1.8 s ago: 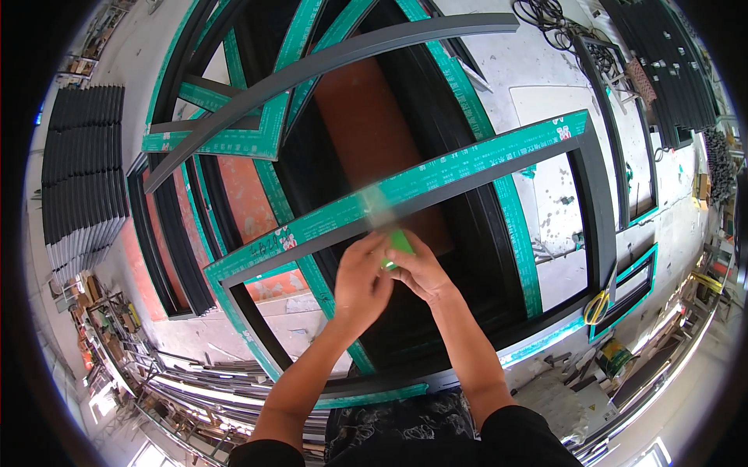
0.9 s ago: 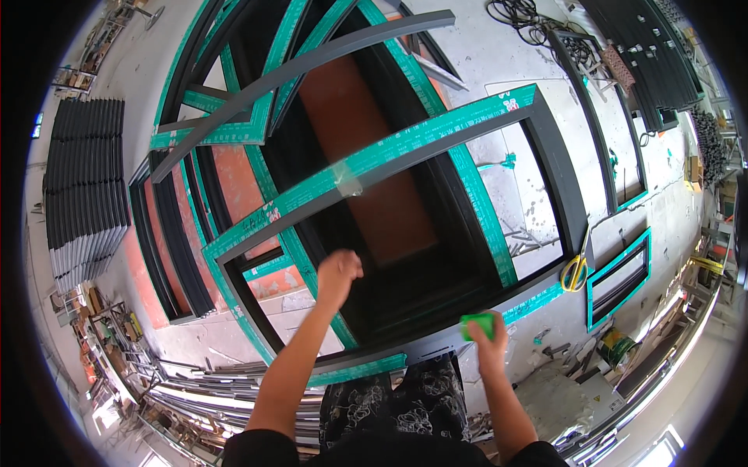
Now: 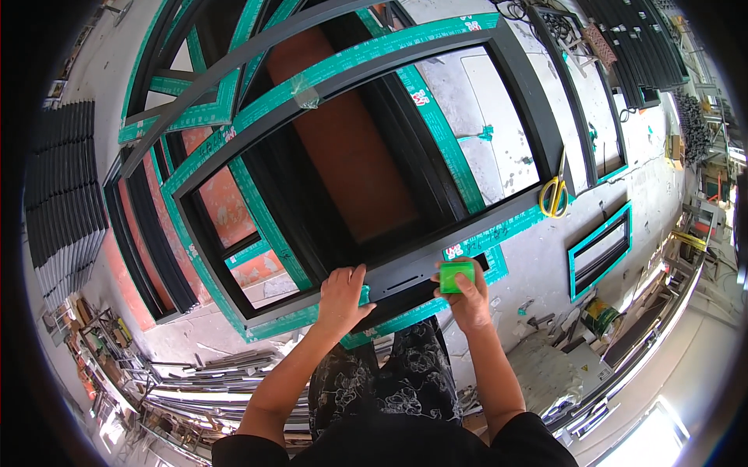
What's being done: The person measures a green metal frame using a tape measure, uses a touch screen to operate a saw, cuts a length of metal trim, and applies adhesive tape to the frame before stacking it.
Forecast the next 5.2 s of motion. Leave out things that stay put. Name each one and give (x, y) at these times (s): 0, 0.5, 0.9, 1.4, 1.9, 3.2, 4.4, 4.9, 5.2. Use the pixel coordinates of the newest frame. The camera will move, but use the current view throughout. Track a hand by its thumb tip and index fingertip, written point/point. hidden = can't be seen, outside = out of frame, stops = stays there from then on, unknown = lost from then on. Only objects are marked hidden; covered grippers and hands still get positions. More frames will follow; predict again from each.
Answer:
green tape roll: (456, 277) (408, 304) (392, 311) (365, 341) hidden (340, 323) (332, 256) (346, 310) (346, 313)
left hand: (373, 302)/(366, 266) (392, 311)/(388, 301) (373, 317)/(369, 310) (349, 355)/(344, 349) (333, 265)/(327, 261) (340, 336)/(335, 304) (335, 268)/(326, 237) (344, 335)/(337, 306) (343, 331)/(337, 308)
right hand: (465, 274)/(456, 261) (427, 297)/(408, 284) (409, 305)/(391, 293) (379, 334)/(367, 333) (371, 271)/(357, 267) (348, 297)/(348, 293) (361, 251)/(347, 259) (349, 309)/(345, 311) (357, 303)/(344, 311)

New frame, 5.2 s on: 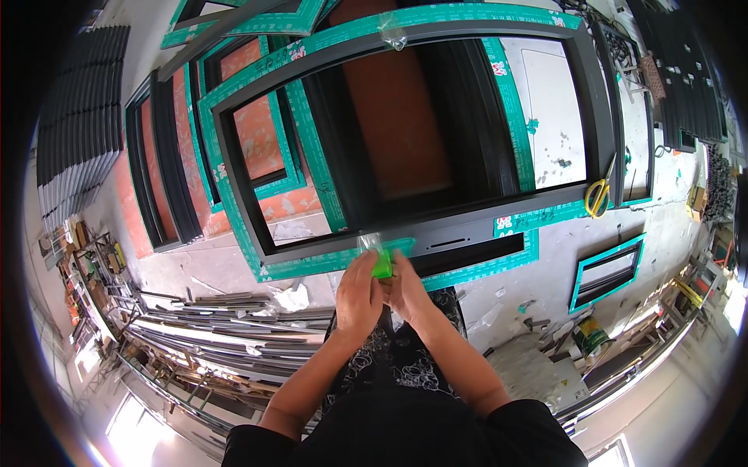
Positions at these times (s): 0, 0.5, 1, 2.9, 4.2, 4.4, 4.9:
green tape roll: (381, 264) (399, 282) (397, 278) (531, 269) stops
yellow-handled scissors: (598, 194) (598, 194) (598, 194) (558, 266) hidden hidden hidden
bundle of dark metal frames with green film: (409, 134) (409, 134) (409, 134) (409, 134) (451, 150) (453, 171) (576, 208)
left hand: (374, 282)/(376, 256) (382, 280)/(374, 270) (392, 259)/(397, 261) (358, 235)/(371, 222) (360, 318)/(391, 278) (296, 364)/(322, 304) (478, 314)/(512, 251)
right hand: (393, 256)/(375, 262) (406, 271)/(395, 272) (394, 270)/(399, 272) (558, 273)/(561, 259) (504, 282)/(488, 244) (510, 316)/(502, 271) (610, 330)/(618, 282)

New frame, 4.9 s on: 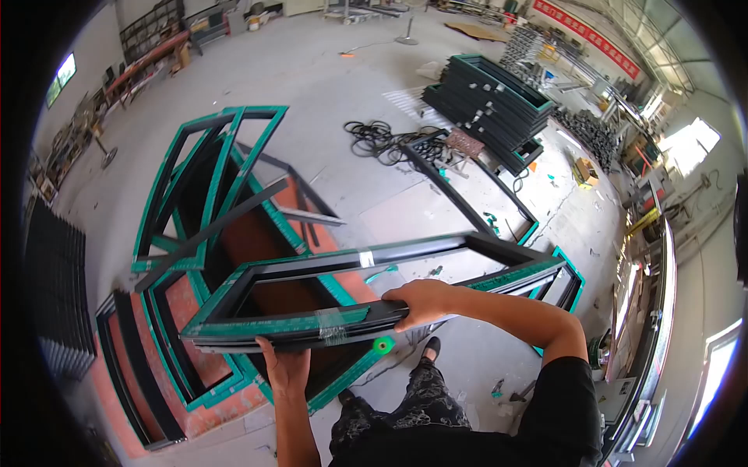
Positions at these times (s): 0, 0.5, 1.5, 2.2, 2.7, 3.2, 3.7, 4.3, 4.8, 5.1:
bundle of dark metal frames with green film: (368, 292) (472, 275) (558, 155) (536, 81) (512, 64) (511, 63) (509, 77) (498, 92) (493, 99) (495, 99)
left hand: (257, 340)/(276, 319) (479, 226)/(477, 230) (562, 119)/(562, 128) (532, 48)/(532, 52) (500, 30)/(500, 34) (491, 61)/(491, 64) (506, 87)/(498, 91) (501, 86)/(495, 88) stops
right hand: (401, 331)/(389, 304) (542, 296)/(532, 285) (579, 152)/(578, 157) (552, 64)/(549, 69) (520, 39)/(519, 46) (522, 39)/(523, 47) (534, 56)/(533, 46) (527, 76)/(525, 71) (522, 84)/(520, 80) (521, 83)/(520, 80)

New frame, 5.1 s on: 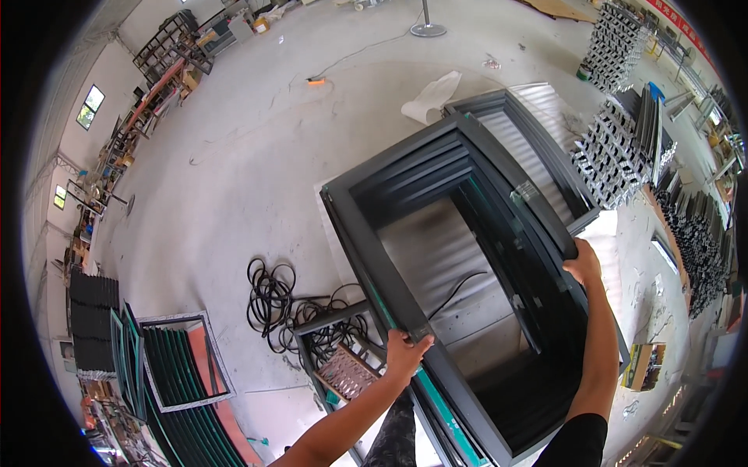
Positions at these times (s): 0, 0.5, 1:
left hand: (431, 336)/(410, 337) (401, 358)/(394, 353) (289, 438)/(291, 438)
right hand: (567, 264)/(575, 240) (520, 298)/(533, 273) (456, 397)/(483, 389)

